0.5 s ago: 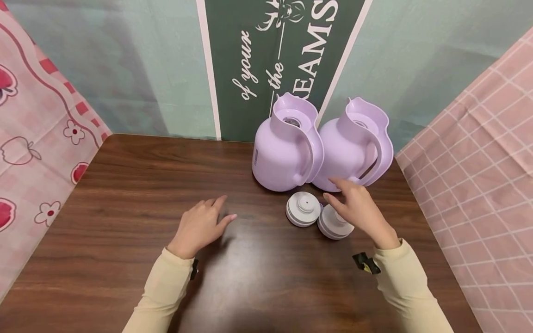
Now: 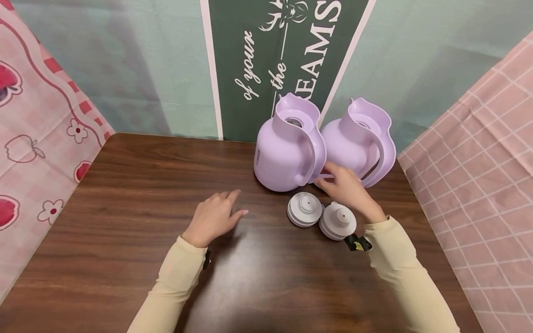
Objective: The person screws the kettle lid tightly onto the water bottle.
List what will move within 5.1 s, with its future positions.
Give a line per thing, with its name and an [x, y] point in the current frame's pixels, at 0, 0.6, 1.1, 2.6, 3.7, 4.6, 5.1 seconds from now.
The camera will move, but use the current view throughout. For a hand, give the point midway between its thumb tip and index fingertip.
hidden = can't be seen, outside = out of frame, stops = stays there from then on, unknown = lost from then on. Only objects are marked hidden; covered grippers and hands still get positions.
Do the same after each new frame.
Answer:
lilac thermos kettle: [288, 147] [288, 147] [288, 147] [279, 155] [254, 170] [241, 176] [240, 177]
left hand: [247, 202] [248, 199] [248, 188] [240, 183] [225, 188] [212, 192] [211, 192]
right hand: [322, 175] [320, 174] [320, 175] [303, 187] [273, 211] [248, 228] [243, 231]

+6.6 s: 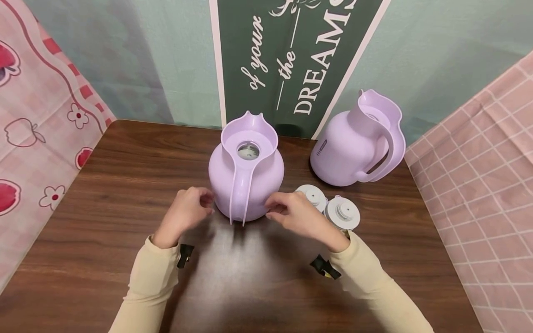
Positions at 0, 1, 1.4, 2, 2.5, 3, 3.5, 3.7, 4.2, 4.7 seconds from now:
lilac and white kettle lid: [310, 199] [306, 204] [305, 204] [305, 204] [304, 201] [304, 197] [305, 191] [308, 186] [315, 170] [316, 142]
left hand: [215, 206] [235, 226] stops
right hand: [271, 213] [308, 201] [305, 203] [306, 202] [307, 198] [309, 196] [312, 188] [317, 183] [325, 168] [329, 139]

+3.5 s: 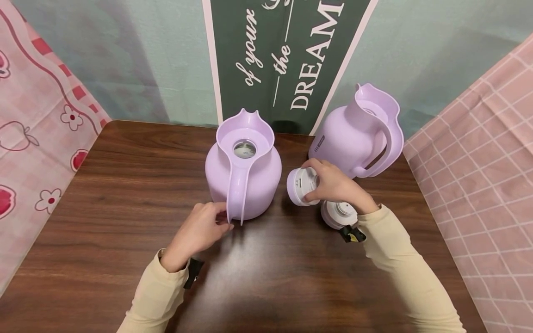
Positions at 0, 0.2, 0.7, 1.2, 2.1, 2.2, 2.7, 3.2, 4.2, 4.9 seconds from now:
lilac and white kettle lid: [303, 187] [306, 181] [311, 165] [311, 136] [278, 104] [274, 103] [252, 113] [253, 106] [247, 123] [244, 131]
right hand: [310, 184] [315, 178] [322, 163] [326, 133] [296, 101] [292, 101] [270, 112] [272, 110] [268, 125] [263, 136]

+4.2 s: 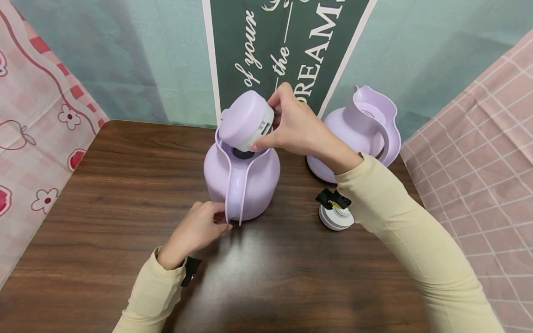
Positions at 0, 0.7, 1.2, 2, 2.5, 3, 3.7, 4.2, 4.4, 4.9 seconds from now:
lilac and white kettle lid: [247, 122] [244, 131] stops
right hand: [267, 125] [261, 136] [265, 141] [260, 127] [260, 133] [261, 127] [256, 126] stops

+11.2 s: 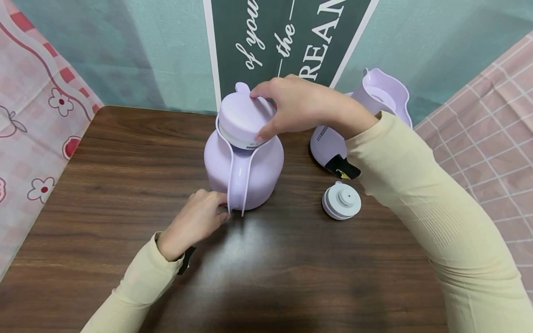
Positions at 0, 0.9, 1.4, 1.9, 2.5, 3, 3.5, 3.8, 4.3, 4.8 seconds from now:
right hand: [258, 116] [256, 122] [259, 122] [259, 121] [259, 123] [260, 120] [266, 114] [267, 112] [271, 118] [273, 120]

